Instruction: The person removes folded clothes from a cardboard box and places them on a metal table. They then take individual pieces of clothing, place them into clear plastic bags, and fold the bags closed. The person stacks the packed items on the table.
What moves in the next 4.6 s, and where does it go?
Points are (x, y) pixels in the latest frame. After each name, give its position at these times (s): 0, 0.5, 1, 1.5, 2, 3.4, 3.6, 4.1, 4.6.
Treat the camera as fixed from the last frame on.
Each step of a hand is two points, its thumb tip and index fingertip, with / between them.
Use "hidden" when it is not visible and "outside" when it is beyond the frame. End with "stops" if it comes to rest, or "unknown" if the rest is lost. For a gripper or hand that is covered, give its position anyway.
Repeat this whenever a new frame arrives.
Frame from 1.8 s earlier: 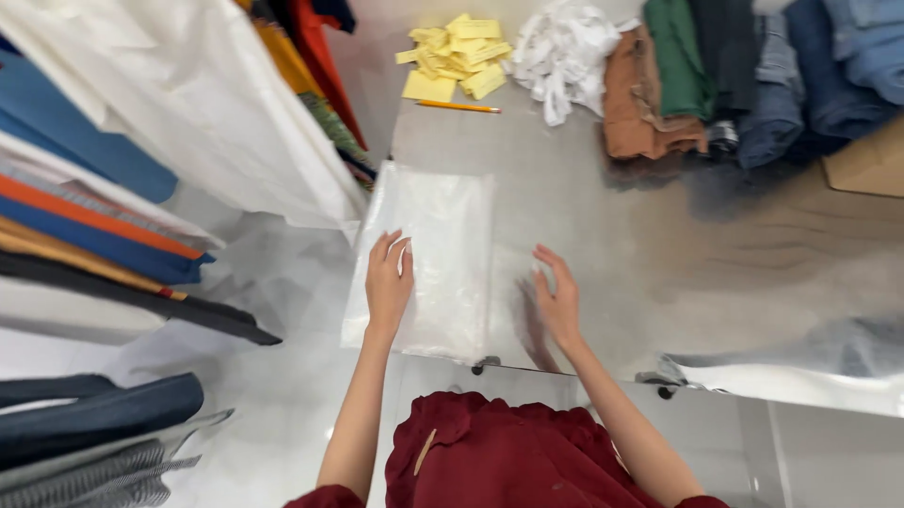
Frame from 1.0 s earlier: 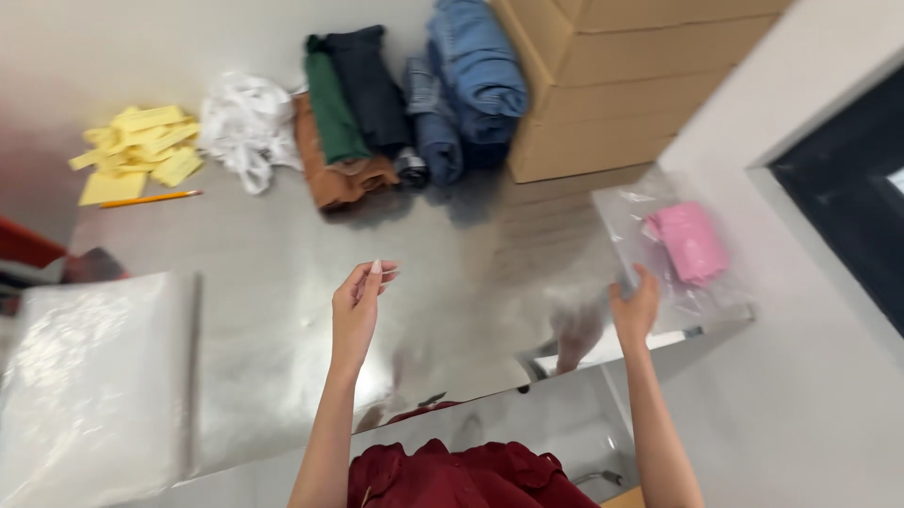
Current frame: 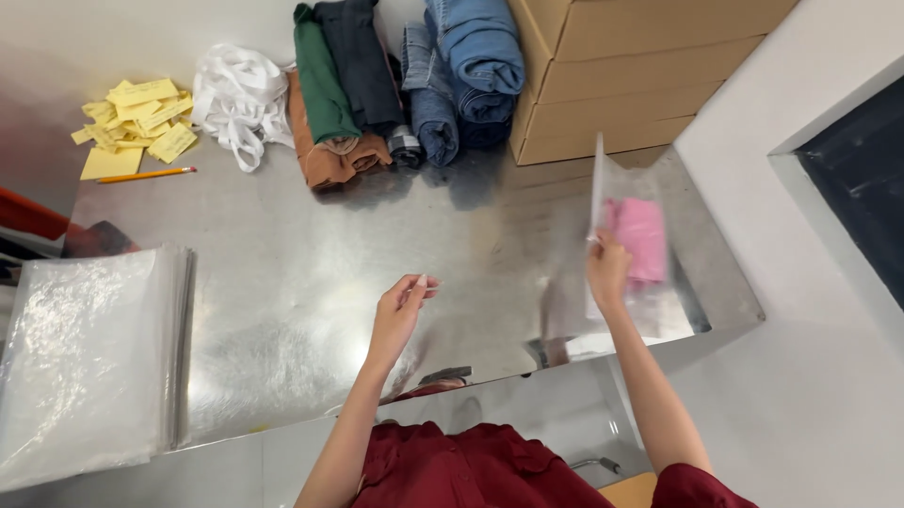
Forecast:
clear plastic zip bag: (624, 237) (326, 284) (318, 308) (347, 296) (393, 302) (388, 308) stops
rolled pink garment with lace trim: (637, 240) (298, 291) (301, 301) (291, 310) (300, 305) stops
left hand: (426, 277)/(438, 282) (270, 291)/(290, 306) (297, 318)/(284, 312) (426, 301)/(416, 265) (489, 298)/(487, 285) (447, 309)/(440, 317) stops
right hand: (600, 246)/(595, 233) (377, 275)/(380, 254) (383, 311)/(403, 292) (426, 282)/(432, 266) (488, 280)/(485, 275) (493, 296)/(499, 277) (494, 299)/(498, 278) (495, 302)/(499, 281) (498, 298)/(502, 271)

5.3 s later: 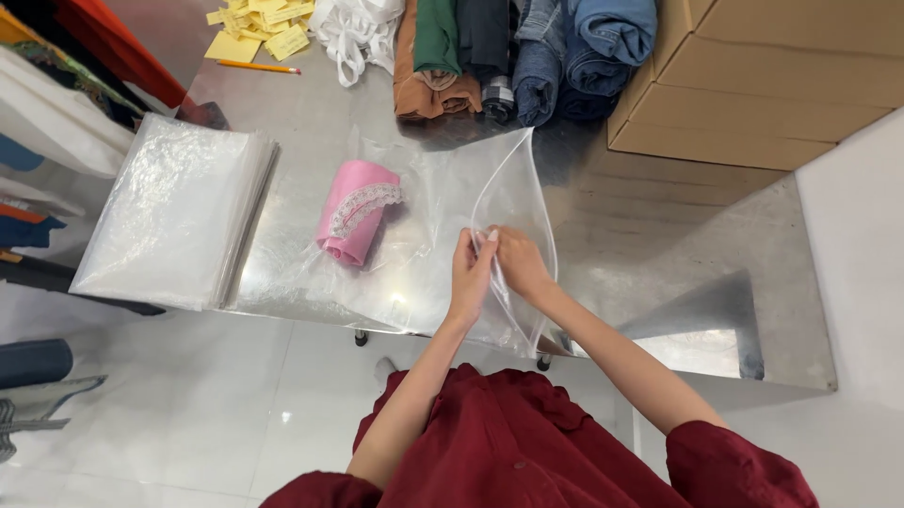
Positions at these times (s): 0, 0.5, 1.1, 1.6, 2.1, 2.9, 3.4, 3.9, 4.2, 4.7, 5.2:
clear plastic zip bag: (435, 237) (454, 243) (479, 254) (477, 229) (448, 242) (439, 240) stops
rolled pink garment with lace trim: (357, 212) (357, 212) (349, 218) (346, 211) (473, 198) (571, 121) (536, 37) outside outside outside outside
left hand: (493, 238)/(487, 250) (400, 233)/(405, 232) (316, 243)/(301, 229) (338, 241)/(335, 236) (297, 242)/(297, 244) (386, 184)/(378, 170) (455, 74)/(456, 72) outside outside outside (431, 31)/(432, 23)
right hand: (493, 246)/(489, 240) (450, 210)/(425, 231) (357, 229)/(382, 223) (336, 211)/(357, 217) (489, 196)/(502, 191) (574, 137)/(617, 131) (540, 38)/(573, 50) outside outside (465, 13)/outside (475, 35)/outside

